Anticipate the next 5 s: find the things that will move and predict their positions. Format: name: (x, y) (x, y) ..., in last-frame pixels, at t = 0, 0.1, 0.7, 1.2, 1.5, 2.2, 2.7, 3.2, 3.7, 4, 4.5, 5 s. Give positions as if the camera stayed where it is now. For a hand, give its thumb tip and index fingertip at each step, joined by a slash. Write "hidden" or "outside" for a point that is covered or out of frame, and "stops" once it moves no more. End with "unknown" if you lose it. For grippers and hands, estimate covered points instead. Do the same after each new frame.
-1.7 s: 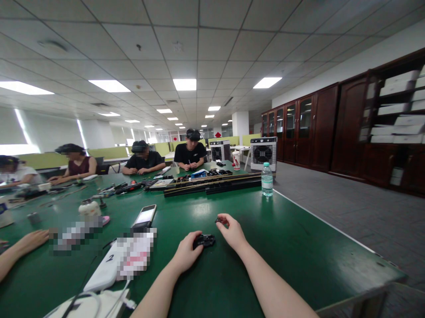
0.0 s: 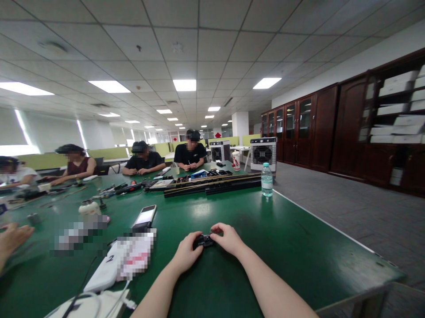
right hand: (212, 235)/(210, 231) (210, 238)/(207, 232) (208, 244)/(204, 240) (208, 246)/(204, 242) (208, 244)/(204, 242) (208, 245)/(205, 242) (209, 246)/(205, 242) (214, 245)/(207, 237) (213, 243)/(207, 231) (212, 243)/(209, 227) (214, 234)/(210, 227) (210, 239)/(206, 233)

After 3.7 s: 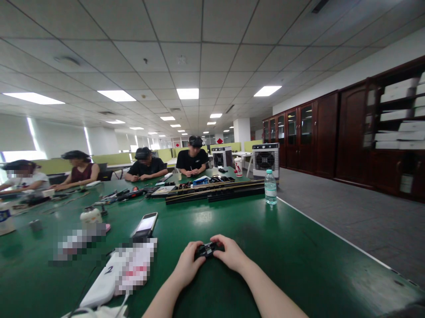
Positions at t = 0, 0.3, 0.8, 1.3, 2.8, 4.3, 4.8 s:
small dark mouse component: (214, 246) (214, 245) (212, 245) (210, 246) (215, 239) (223, 226) (222, 226)
right hand: (215, 255)/(209, 242) (215, 255)/(211, 237) (217, 245)/(212, 237) (213, 250)/(209, 244) (215, 242)/(212, 237) (220, 228)/(221, 223) (220, 229)/(220, 224)

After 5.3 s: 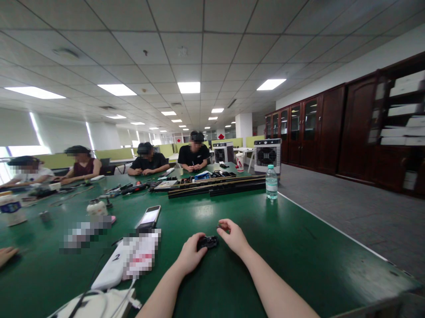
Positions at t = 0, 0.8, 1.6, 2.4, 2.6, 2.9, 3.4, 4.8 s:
small dark mouse component: (222, 226) (212, 241) stops
right hand: (218, 230)/(217, 224) (212, 247)/(207, 243) (213, 248)/(207, 242) (217, 246)/(213, 233) (217, 245)/(213, 233) (217, 241)/(213, 232) (220, 237)/(212, 233) (214, 243)/(209, 239)

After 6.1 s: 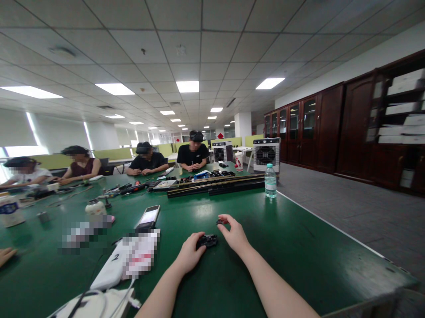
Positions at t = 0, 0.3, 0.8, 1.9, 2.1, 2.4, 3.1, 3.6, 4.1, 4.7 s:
small dark mouse component: (220, 222) (221, 221) (221, 220) (216, 232) (213, 234) (213, 239) (216, 237) (216, 237) (215, 237) (213, 238)
right hand: (219, 225)/(217, 218) (220, 223)/(219, 217) (220, 223)/(219, 217) (215, 236)/(213, 232) (213, 239)/(209, 234) (212, 244)/(207, 239) (217, 247)/(210, 234) (216, 245)/(211, 234) (216, 244)/(211, 235) (219, 239)/(211, 235)

